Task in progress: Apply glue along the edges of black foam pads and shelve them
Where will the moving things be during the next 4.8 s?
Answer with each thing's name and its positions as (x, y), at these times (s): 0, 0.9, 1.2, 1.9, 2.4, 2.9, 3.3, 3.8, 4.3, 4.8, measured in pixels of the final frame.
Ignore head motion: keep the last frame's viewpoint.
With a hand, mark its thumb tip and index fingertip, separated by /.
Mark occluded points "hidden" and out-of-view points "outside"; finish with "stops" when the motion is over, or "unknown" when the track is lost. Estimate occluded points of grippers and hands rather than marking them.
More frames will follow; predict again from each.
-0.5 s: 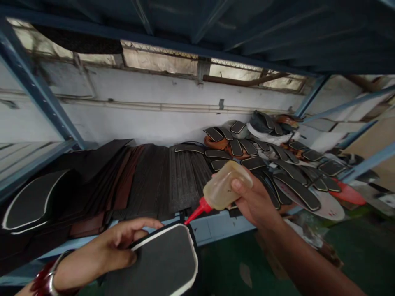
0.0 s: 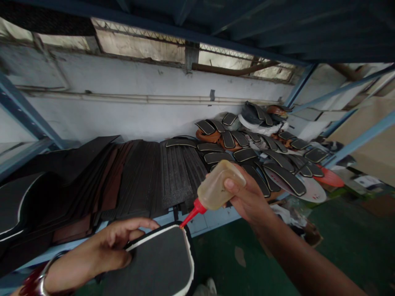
black foam pad with white edge: (153, 265) (147, 257) (147, 263) (146, 276) (141, 277) (148, 257) (148, 249) (148, 253) (151, 247) (154, 245)
glue bottle with red nozzle: (217, 188) (220, 200) (220, 196) (219, 199) (217, 214) (228, 205) (224, 201) (222, 193) (223, 194) (221, 205)
left hand: (135, 260)/(156, 231) (131, 247)/(150, 221) (130, 252)/(150, 226) (129, 263)/(150, 237) (126, 262)/(146, 233) (135, 250)/(150, 221) (141, 243)/(149, 224) (140, 248)/(150, 231) (145, 241)/(151, 222) (150, 238)/(153, 219)
right hand: (227, 180)/(222, 168) (230, 192)/(224, 180) (230, 186)/(224, 183) (230, 189)/(225, 187) (228, 203)/(220, 196) (238, 196)/(233, 194) (233, 193)/(230, 192) (229, 187)/(228, 185) (233, 189)/(230, 189) (231, 198)/(228, 193)

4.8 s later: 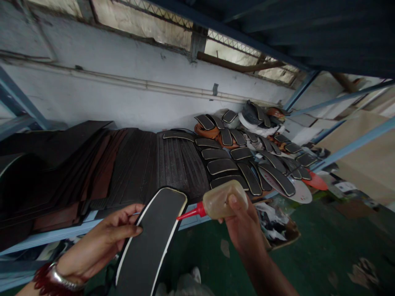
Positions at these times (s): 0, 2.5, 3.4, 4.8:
black foam pad with white edge: (151, 238) hidden (166, 179) (156, 226)
glue bottle with red nozzle: (222, 201) (225, 203) (232, 205) (239, 186)
right hand: (233, 195)/(229, 190) (233, 198)/(229, 197) (240, 202)/(236, 202) (253, 180)/(248, 171)

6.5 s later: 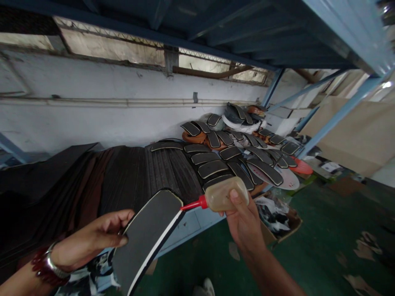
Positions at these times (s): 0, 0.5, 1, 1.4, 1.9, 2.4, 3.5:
black foam pad with white edge: (147, 238) (144, 248) (137, 256) (134, 254) (133, 242) (130, 233) (147, 235)
glue bottle with red nozzle: (224, 196) (222, 204) (212, 218) (202, 232) (190, 256) (180, 232) (185, 224)
left hand: (131, 242)/(135, 235) (131, 250)/(137, 238) (128, 250)/(137, 235) (130, 241)/(138, 226) (130, 228)/(134, 218) (128, 224)/(122, 218) (144, 232)/(144, 221)
right hand: (233, 191)/(231, 188) (232, 199)/(231, 194) (222, 214)/(223, 198) (212, 229)/(215, 204) (200, 268)/(207, 219) (194, 217)/(189, 211) (196, 212)/(196, 201)

